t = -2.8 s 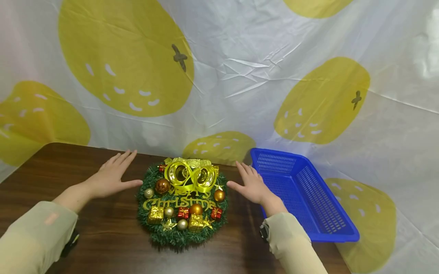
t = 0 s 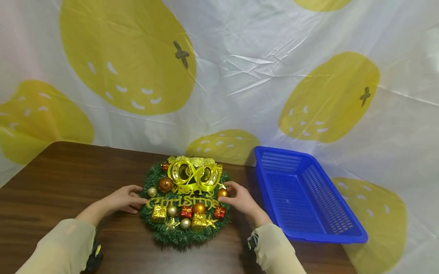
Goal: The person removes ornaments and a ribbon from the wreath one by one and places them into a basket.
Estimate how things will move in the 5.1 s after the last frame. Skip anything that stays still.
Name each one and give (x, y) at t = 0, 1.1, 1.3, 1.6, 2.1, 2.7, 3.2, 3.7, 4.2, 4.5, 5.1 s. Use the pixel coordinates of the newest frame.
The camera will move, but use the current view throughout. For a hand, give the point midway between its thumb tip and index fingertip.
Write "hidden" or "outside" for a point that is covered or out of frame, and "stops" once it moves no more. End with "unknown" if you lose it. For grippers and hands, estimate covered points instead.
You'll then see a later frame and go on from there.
orange ball ornament: (222, 193) (223, 194) (224, 193) (223, 190) (223, 186) (225, 180) (231, 173) (242, 165) (253, 161) (260, 160) (277, 159)
right hand: (223, 187) (224, 190) (224, 189) (224, 187) (224, 183) (226, 177) (232, 170) (244, 163) (254, 158) (260, 157) (275, 157)

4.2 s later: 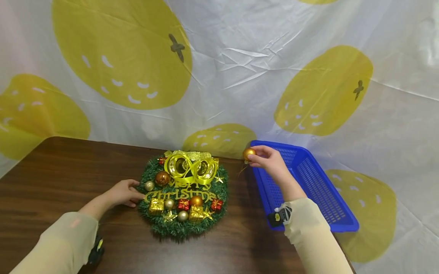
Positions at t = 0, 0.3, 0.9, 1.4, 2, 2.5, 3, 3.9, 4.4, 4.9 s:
orange ball ornament: (249, 155) (256, 154) (272, 153) (281, 153) (290, 163) (284, 173) hidden hidden hidden hidden
right hand: (250, 152) (256, 151) (271, 151) (279, 150) (288, 161) (281, 170) (281, 169) (247, 160) (229, 169) (215, 176)

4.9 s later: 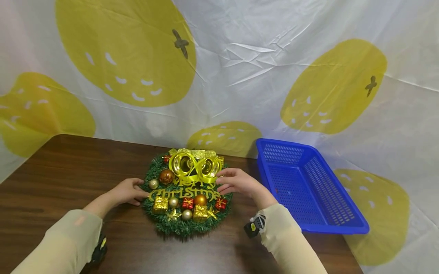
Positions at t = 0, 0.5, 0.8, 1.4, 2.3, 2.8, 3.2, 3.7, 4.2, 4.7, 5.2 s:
orange ball ornament: (200, 200) (200, 200) (200, 200) (199, 200) (204, 194) (208, 189) (211, 184) (220, 176) (234, 166) (247, 158) (266, 153)
right hand: (220, 175) (211, 182) (206, 188) (202, 194) (206, 186) (209, 183) (214, 176) (222, 169) (235, 161) (249, 154) (268, 148)

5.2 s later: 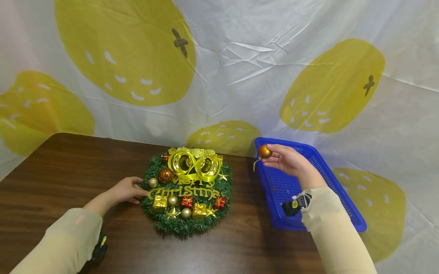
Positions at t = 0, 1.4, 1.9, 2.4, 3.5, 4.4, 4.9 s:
orange ball ornament: (265, 151) (282, 166) (287, 188) stops
right hand: (267, 147) (280, 161) (279, 161) (271, 154) (214, 163) (185, 181) (177, 189)

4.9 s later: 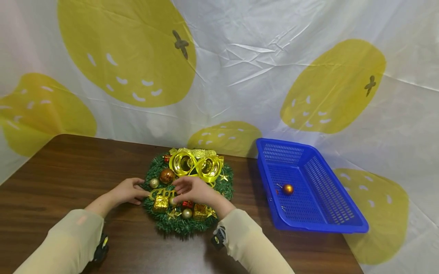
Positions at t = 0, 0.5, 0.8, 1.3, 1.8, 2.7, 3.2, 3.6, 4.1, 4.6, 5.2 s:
small pale gold ball ornament: (174, 202) (173, 202) (173, 202) (173, 198) (177, 189) (193, 176) (208, 168) (221, 162) (240, 158) (257, 157) (275, 159)
right hand: (178, 190) (176, 195) (176, 198) (177, 195) (181, 187) (196, 174) (211, 166) (224, 161) (242, 157) (258, 156) (275, 157)

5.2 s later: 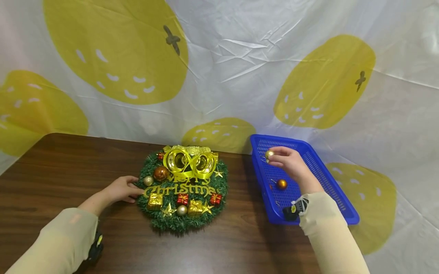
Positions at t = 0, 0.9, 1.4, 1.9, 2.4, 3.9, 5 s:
small pale gold ball ornament: (269, 155) (277, 164) hidden hidden hidden hidden hidden
right hand: (268, 153) (274, 162) (273, 161) (252, 154) (216, 168) (186, 206) (186, 206)

